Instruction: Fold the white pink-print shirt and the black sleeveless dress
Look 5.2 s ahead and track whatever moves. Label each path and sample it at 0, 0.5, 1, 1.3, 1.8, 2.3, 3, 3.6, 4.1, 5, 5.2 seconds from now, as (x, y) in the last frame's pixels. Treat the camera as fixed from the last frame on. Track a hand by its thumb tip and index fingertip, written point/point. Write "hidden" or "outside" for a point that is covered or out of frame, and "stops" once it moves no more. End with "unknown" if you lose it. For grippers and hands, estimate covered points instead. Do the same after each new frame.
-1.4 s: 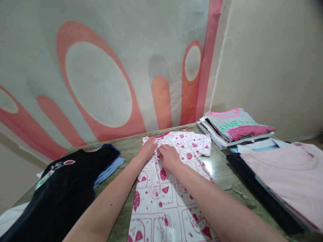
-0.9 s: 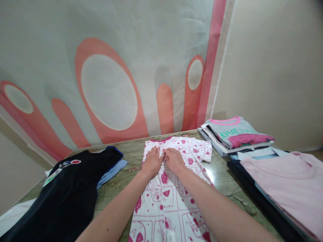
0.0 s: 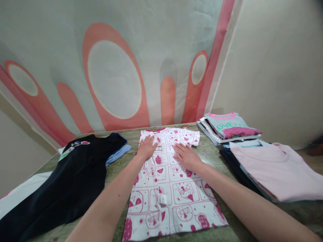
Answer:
right hand: (176, 155)/(174, 147) (158, 202)/(148, 182) (143, 191)/(136, 177) outside/(114, 230) (127, 217)/(128, 190) (134, 219)/(128, 194) (157, 158)/(157, 147) (177, 153)/(176, 143) (185, 144)/(187, 137) (190, 143)/(192, 137) (190, 143)/(193, 137)

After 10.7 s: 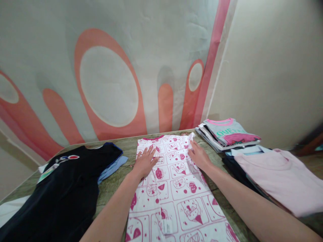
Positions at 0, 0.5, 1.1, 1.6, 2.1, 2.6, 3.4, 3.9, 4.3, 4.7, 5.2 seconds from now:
white pink-print shirt: (171, 186) (168, 185) (160, 188) (162, 189) (157, 190) (155, 192) (156, 191) (156, 191) (160, 193) (162, 187) (161, 184)
left hand: (158, 158)/(156, 150) (156, 148)/(157, 143) (157, 149)/(159, 145) (160, 136)/(162, 134) (147, 144)/(148, 141) (144, 147)/(145, 143) (145, 153)/(140, 141) (149, 153)/(151, 145) (178, 169)/(176, 159) (188, 177)/(181, 161) (191, 179)/(183, 161)
right hand: (190, 150)/(190, 141) (171, 148)/(170, 137) (193, 219)/(182, 201) (211, 232)/(202, 231) outside outside outside (174, 232)/(165, 229) (184, 182)/(178, 184) (171, 137)/(173, 141) (170, 140)/(168, 135)

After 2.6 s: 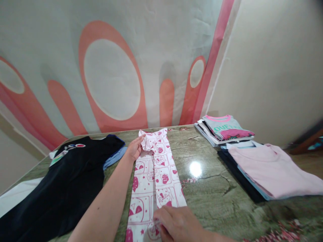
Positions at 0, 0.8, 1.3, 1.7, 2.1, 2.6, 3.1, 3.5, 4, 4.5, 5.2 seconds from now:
white pink-print shirt: (155, 177) (156, 176) (156, 176) (159, 179) (161, 175) (160, 172) (160, 170) stops
left hand: (145, 139)/(146, 135) (146, 145)/(141, 134) (150, 144)/(152, 137) (176, 159)/(175, 151) (185, 166)/(179, 152) (187, 167)/(181, 152) (153, 140)/(154, 136) (148, 139)/(145, 140) (145, 138)/(145, 136) (144, 138)/(144, 135) (144, 145)/(147, 139)
right hand: (164, 232)/(157, 222) (158, 234)/(155, 225) (171, 207)/(164, 204) (181, 169)/(176, 171) (171, 131)/(173, 135) (170, 134)/(168, 129) (175, 141)/(170, 140) (180, 139)/(175, 139) (175, 140)/(171, 141) (161, 152)/(156, 149) (165, 151)/(159, 153)

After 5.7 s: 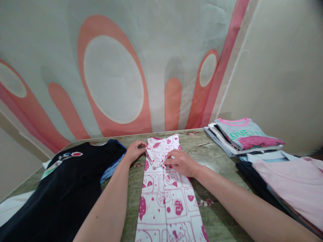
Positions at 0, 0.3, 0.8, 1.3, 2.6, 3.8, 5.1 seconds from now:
left hand: (147, 149)/(147, 148) (145, 147)/(147, 147) (146, 148)/(147, 147) (143, 147)/(145, 146) (165, 156)/(169, 154) (162, 154)/(159, 146) (149, 158)/(153, 157)
right hand: (173, 163)/(164, 166) (172, 163)/(164, 165) (171, 165)/(161, 165) (172, 165)/(161, 165) (177, 158)/(171, 163) (176, 156)/(171, 160) (176, 156)/(171, 160)

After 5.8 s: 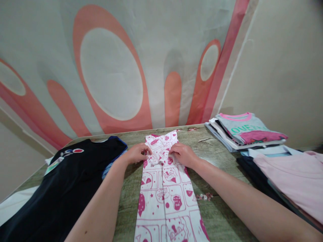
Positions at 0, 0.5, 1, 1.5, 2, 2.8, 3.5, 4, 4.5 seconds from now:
left hand: (148, 157)/(151, 156) (147, 153)/(149, 154) (147, 153)/(149, 152) (144, 152)/(146, 150) (144, 150)/(146, 149) (143, 145)/(144, 145) (153, 149)/(156, 149) (161, 149)/(161, 150) (159, 146)/(160, 144)
right hand: (176, 153)/(170, 155) (176, 152)/(170, 155) (168, 166)/(159, 167) (166, 169)/(155, 166) (166, 170)/(153, 167) (166, 169)/(153, 167) (168, 167)/(156, 167) (169, 165)/(160, 169) (169, 165)/(160, 170)

